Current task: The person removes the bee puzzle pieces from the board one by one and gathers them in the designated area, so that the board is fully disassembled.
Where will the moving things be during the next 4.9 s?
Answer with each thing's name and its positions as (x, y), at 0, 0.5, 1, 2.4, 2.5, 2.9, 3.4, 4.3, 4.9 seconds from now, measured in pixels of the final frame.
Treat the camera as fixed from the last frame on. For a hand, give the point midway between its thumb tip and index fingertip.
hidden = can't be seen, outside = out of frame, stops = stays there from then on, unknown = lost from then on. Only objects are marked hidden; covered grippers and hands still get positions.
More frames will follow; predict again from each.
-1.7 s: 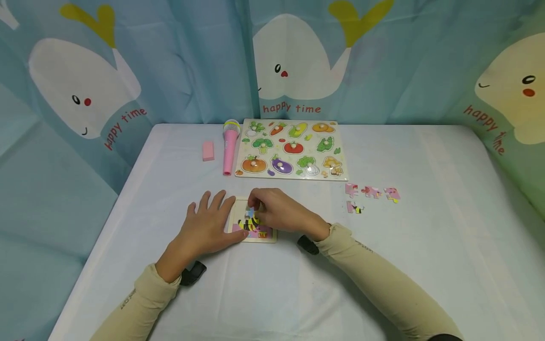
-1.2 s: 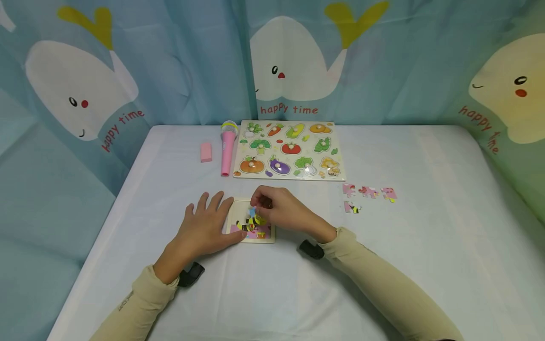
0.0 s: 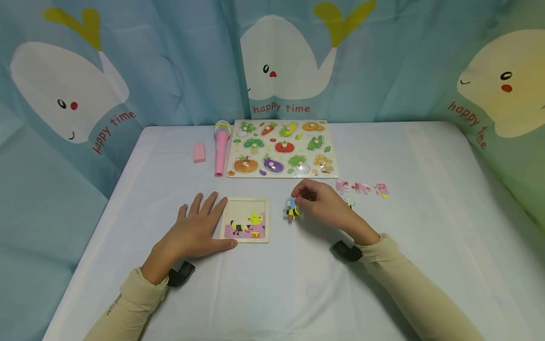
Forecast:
puzzle piece with blue wing and bee stripes: (292, 210) (312, 204) (338, 200) (362, 203) stops
right hand: (307, 200) (325, 195) (350, 189) (373, 189) (369, 189) (344, 189) (313, 194) (276, 207) (266, 218)

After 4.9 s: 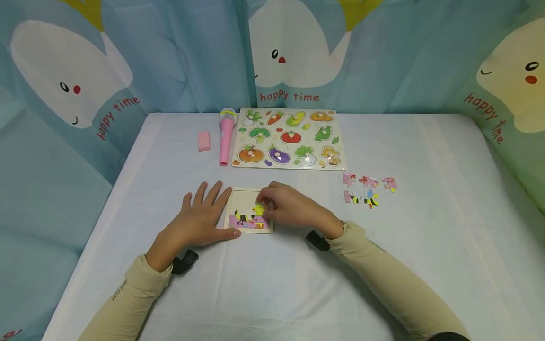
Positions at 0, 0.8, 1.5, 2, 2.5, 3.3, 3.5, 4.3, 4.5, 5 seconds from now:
puzzle piece with yellow bee face: (260, 209) (260, 209) (259, 209) (260, 209) (260, 209) (278, 208) (284, 207) (309, 203) (315, 202) (331, 198)
right hand: (271, 210) (271, 211) (271, 206) (273, 206) (274, 204) (290, 204) (296, 203) (323, 201) (329, 199) (345, 194)

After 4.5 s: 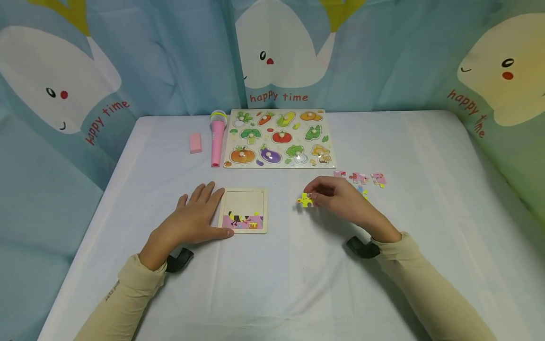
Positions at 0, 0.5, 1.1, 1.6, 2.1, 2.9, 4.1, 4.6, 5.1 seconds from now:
puzzle piece with yellow bee face: (307, 200) (321, 195) (348, 183) (371, 183) (383, 192) (382, 195) hidden (382, 196) (382, 196)
right hand: (320, 196) (335, 190) (362, 178) (384, 177) (395, 187) (395, 188) (338, 191) (313, 194) (287, 200)

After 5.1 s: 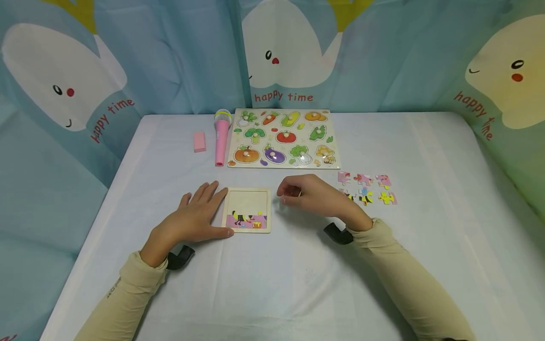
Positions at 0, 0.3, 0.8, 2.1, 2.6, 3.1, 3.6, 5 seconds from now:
pink corner puzzle piece with bee tail: (233, 221) (233, 221) (233, 221) (234, 220) (233, 220) (233, 219) (234, 219) (266, 213)
right hand: (291, 200) (275, 207) (253, 214) (247, 216) (247, 215) (246, 214) (246, 213) (279, 205)

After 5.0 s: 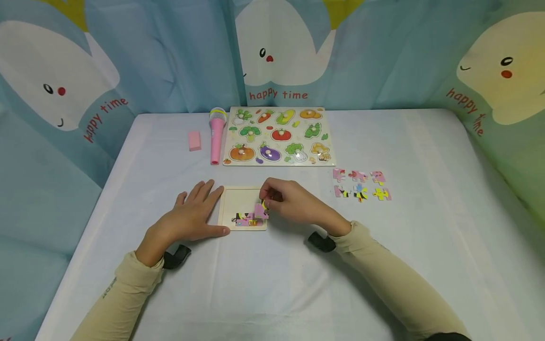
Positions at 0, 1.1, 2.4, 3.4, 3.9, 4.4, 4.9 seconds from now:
pink corner puzzle piece with bee tail: (261, 210) (303, 206) (348, 207) hidden hidden (347, 209) (347, 209)
right hand: (275, 203) (316, 198) (358, 200) (340, 199) (314, 200) (286, 204) (265, 211)

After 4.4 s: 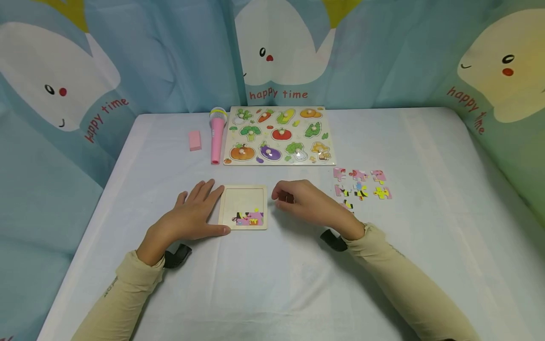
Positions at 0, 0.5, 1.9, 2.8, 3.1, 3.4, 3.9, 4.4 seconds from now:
pink edge puzzle piece with bee belly: (243, 220) (243, 220) (243, 220) (251, 218) (260, 216) (273, 212) (293, 208) (319, 200)
right hand: (287, 203) (265, 210) (258, 218) (268, 213) (277, 211) (291, 208) (310, 204) (337, 197)

